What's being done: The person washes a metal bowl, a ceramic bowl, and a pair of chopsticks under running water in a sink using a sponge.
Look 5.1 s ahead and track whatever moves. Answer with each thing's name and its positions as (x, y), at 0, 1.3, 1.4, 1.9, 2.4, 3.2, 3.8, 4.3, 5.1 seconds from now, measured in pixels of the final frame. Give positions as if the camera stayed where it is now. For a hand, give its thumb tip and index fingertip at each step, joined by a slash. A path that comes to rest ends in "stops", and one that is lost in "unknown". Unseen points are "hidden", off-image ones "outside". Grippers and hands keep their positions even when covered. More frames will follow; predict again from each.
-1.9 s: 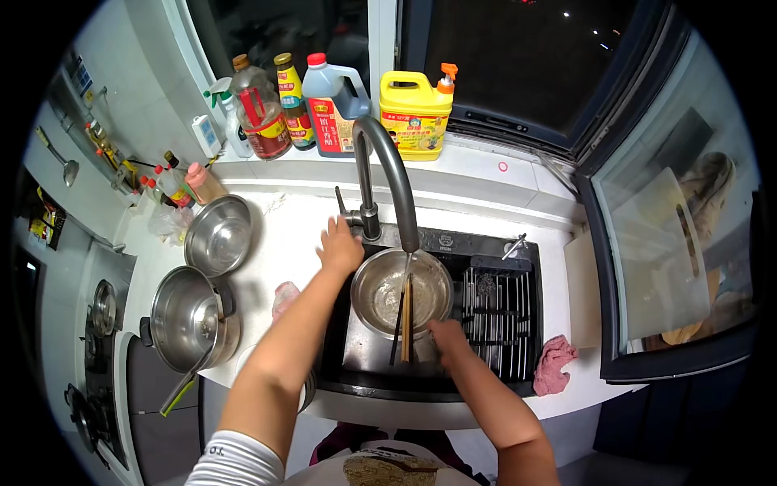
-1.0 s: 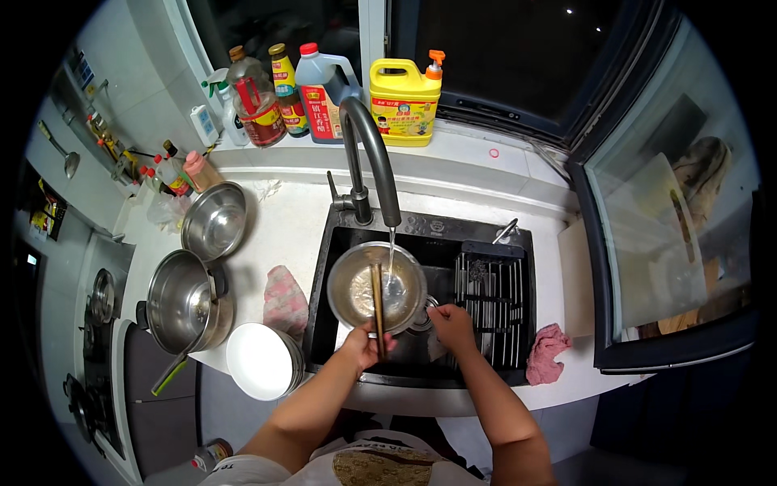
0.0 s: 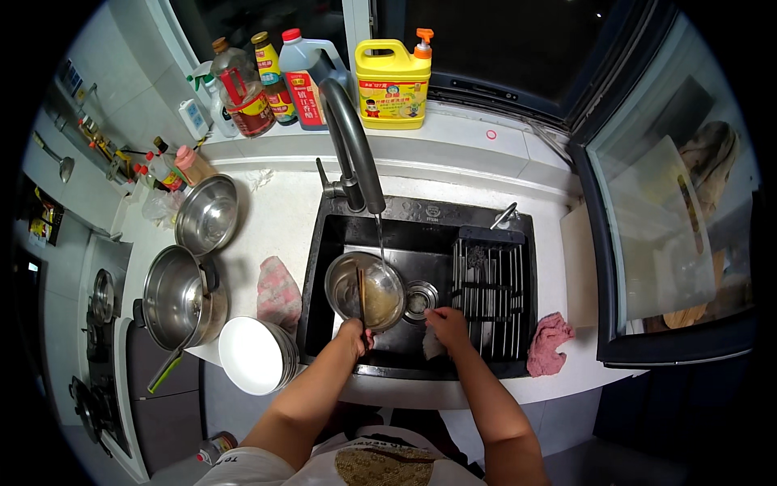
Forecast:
small steel bowl: (364, 292) (365, 257) (381, 250) (384, 270) (377, 277) (386, 270) (402, 273) (418, 234) (426, 125)
wooden chopsticks: (362, 299) (361, 271) (374, 278) (378, 278) (368, 285) (390, 297) (411, 297) (434, 259) (455, 154)
black chopsticks: (358, 301) (358, 279) (371, 285) (376, 284) (364, 286) (385, 302) (414, 301) (438, 269) (473, 154)
gray scouring cloth: (432, 344) (436, 341) (437, 341) (443, 343) (429, 335) (411, 330) (431, 327) (463, 283) hidden
left hand: (362, 326)/(371, 322) (361, 294)/(365, 301) (373, 287)/(375, 291) (373, 301)/(377, 305) (357, 304)/(346, 292) (369, 289)/(391, 308) (321, 162)/(323, 163) (410, 262)/(432, 268) (452, 166)/(465, 164)
right hand: (426, 312)/(427, 317) (435, 310)/(433, 316) (436, 308)/(434, 315) (442, 312)/(440, 316) (417, 303)/(417, 309) (412, 303)/(412, 305) (432, 302)/(435, 309) (459, 257)/(458, 260) (455, 49)/(439, 35)

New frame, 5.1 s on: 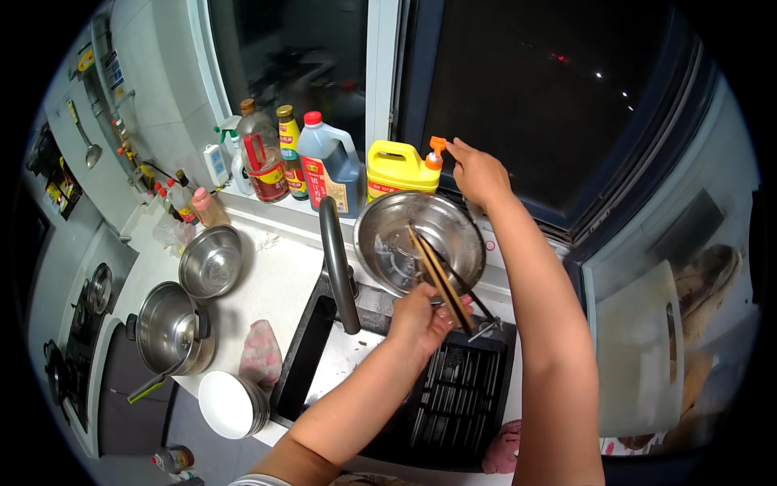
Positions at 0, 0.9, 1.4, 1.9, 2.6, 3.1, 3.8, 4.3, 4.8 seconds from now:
small steel bowl: (419, 243) (440, 209) (392, 360) (356, 369) stops
wooden chopsticks: (439, 277) (461, 243) (394, 384) (352, 387) (336, 379) (345, 376) (362, 394) (360, 381) (358, 402)
black chopsticks: (456, 279) (473, 246) (391, 386) (356, 388) (338, 379) (348, 374) (364, 395) (363, 380) (362, 403)
gray scouring cloth: hidden hidden (451, 360) (378, 410) (370, 357) (355, 392) (386, 366) (348, 390) (393, 363)
left hand: (433, 290)/(448, 287) (459, 254)/(467, 248) (381, 395)/(395, 396) (346, 387)/(355, 395) (343, 402)/(346, 403) (343, 399)/(349, 410) (350, 411)/(352, 428) (345, 402)/(349, 418) (341, 427)/(342, 443)
right hand: (463, 164)/(451, 145) (456, 150)/(444, 136) (454, 313)/(443, 318) (390, 396)/(390, 394) (367, 360)/(371, 354) (354, 378)/(352, 374) (382, 360)/(383, 365) (359, 367)/(364, 370) (383, 354)/(391, 357)

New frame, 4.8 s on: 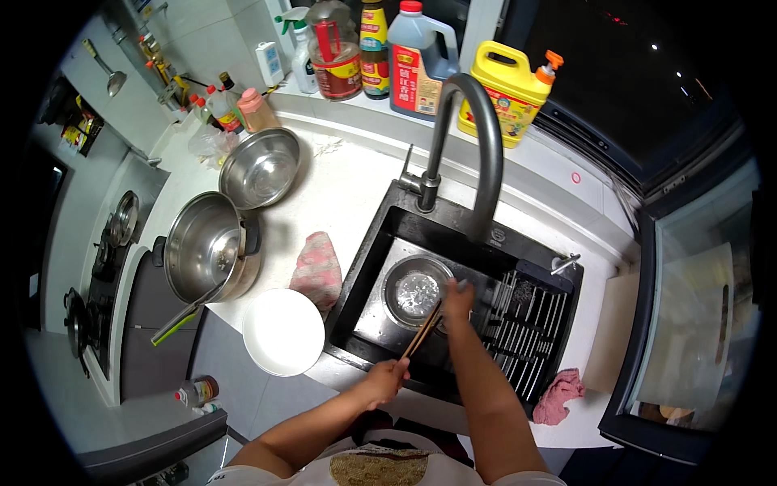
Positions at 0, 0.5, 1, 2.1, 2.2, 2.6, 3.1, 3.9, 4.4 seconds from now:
small steel bowl: (418, 290) (418, 290) (418, 290) (418, 290) (418, 290) (434, 310) (449, 325) (448, 320) (450, 300)
wooden chopsticks: (424, 330) (372, 286) (362, 284) (344, 267) stops
black chopsticks: (427, 332) (380, 284) (365, 283) (354, 253) stops
gray scouring cloth: (459, 289) hidden hidden (407, 338) (411, 340) (419, 346) (452, 314) (480, 301) (405, 316)
pink striped rag: (316, 269) (316, 269) (356, 181) stops
left hand: (407, 360)/(405, 378) (374, 341)/(385, 350) (372, 332)/(383, 340) (384, 326)/(383, 325) (393, 323)/(394, 323) (410, 337)/(413, 335) (419, 348)/(427, 344) (420, 349)/(425, 335) (415, 332)/(429, 318)
right hand: (451, 278)/(456, 282) (346, 321)/(318, 301) (370, 220)/(372, 191) (413, 330)/(411, 319) (419, 337)/(420, 333) (425, 356)/(425, 348) (454, 331)/(449, 311) (473, 317)/(475, 303) (401, 324)/(405, 310)

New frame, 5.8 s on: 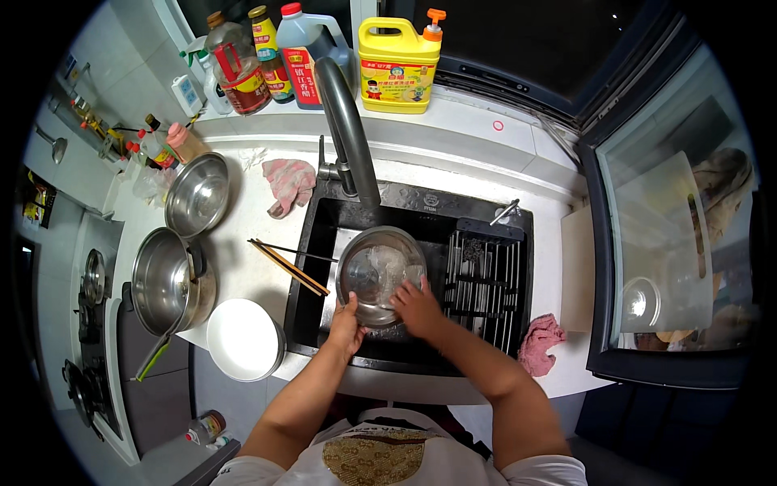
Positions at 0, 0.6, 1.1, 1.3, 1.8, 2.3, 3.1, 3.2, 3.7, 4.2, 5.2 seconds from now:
small steel bowl: (381, 275) (391, 277) (392, 281) (401, 285) (398, 288) (388, 286) (384, 284) (391, 289) (392, 317) (382, 311) (376, 287)
gray scouring cloth: (393, 275) (382, 318) (411, 293) (378, 303) (387, 297) (420, 266) (397, 288) (388, 304) (418, 295) (404, 283) (405, 270)
left hand: (352, 292)/(359, 292) (355, 290)/(380, 293) (351, 290)/(373, 294) (363, 301)/(382, 306) (375, 325)/(380, 314) (370, 321)/(366, 303) (367, 317)/(361, 301) (368, 316)/(362, 300) (353, 296)/(348, 288) (362, 289)/(360, 307) (345, 278)/(365, 275)
right hand: (400, 315)/(388, 296) (394, 336)/(383, 311) (404, 328)/(398, 318) (374, 323)/(365, 307) (383, 321)/(379, 306) (414, 287)/(413, 274) (407, 327)/(408, 324) (391, 335)/(393, 333) (417, 318)/(419, 311) (396, 307)/(394, 285) (400, 288)/(403, 271)

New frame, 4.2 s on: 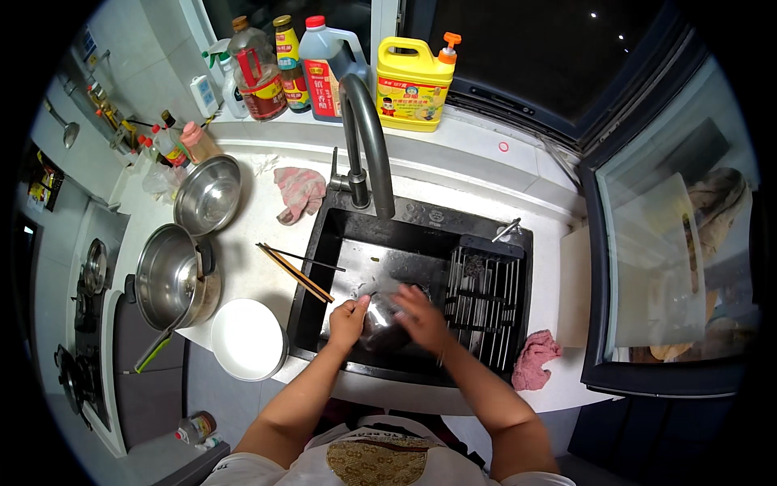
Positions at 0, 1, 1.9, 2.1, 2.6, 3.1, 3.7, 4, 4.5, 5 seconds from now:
small steel bowl: (384, 321) (379, 296) (381, 283) (390, 282) (373, 296) (393, 284) (387, 277) (398, 275) (399, 290) (382, 267)
gray scouring cloth: (407, 294) (407, 282) (410, 310) (395, 284) (422, 287) (420, 285) (378, 287) (398, 287) (398, 313) (399, 273)
left hand: (364, 298)/(362, 316) (350, 286)/(369, 284) (347, 265)/(369, 261) (363, 274)/(384, 274) (328, 275)/(348, 278) (347, 249)/(340, 235) (335, 181)/(333, 172) (360, 224)/(348, 209) (378, 311)/(378, 306) (359, 294)/(344, 273)
right hand: (398, 316)/(397, 296) (402, 299)/(405, 283) (401, 324)/(408, 311) (387, 312)/(387, 298) (425, 298)/(417, 295) (412, 291)/(408, 288) (379, 309)/(380, 305) (393, 313)/(393, 311) (405, 336)/(398, 326) (395, 309)/(380, 291)

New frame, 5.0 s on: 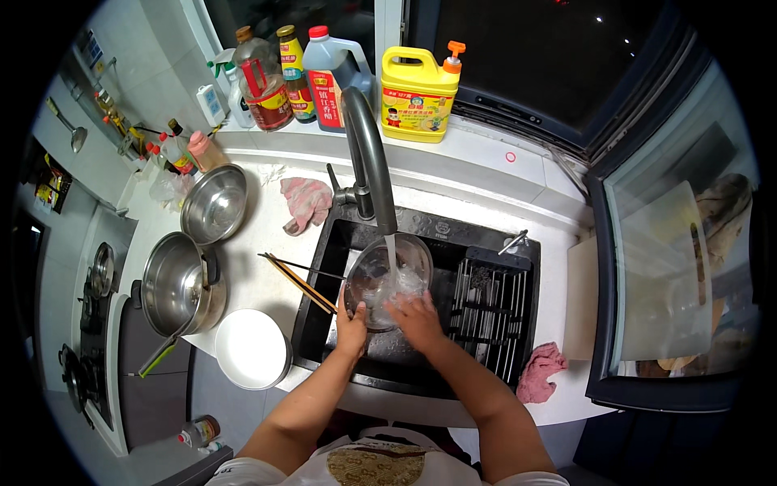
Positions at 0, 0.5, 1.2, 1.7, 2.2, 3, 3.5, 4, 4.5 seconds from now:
small steel bowl: (388, 279) (396, 282) (391, 302) (393, 307) (392, 304) (396, 326) (400, 329) (406, 306) (405, 306)
black chopsticks: (303, 267) (303, 267) (303, 267) (303, 267) (303, 267) (303, 267) (350, 297) (374, 273) (370, 282)
gray scouring cloth: (406, 286) (403, 292) (406, 306) (408, 310) (408, 310) (421, 313) (419, 321) (422, 313) (421, 312)
left hand: (365, 306)/(350, 284) (371, 306)/(355, 280) (364, 321)/(358, 302) (362, 318)/(359, 297) (358, 321)/(360, 306) (364, 305)/(359, 304) (367, 307)/(365, 308) (378, 288)/(357, 294) (380, 300)/(371, 303)
right hand: (401, 321)/(386, 303) (397, 325)/(390, 315) (395, 342)/(387, 328) (401, 346)/(391, 333) (400, 345)/(392, 334) (418, 332)/(417, 319) (416, 336)/(418, 326) (413, 321)/(421, 313) (415, 320)/(421, 313)

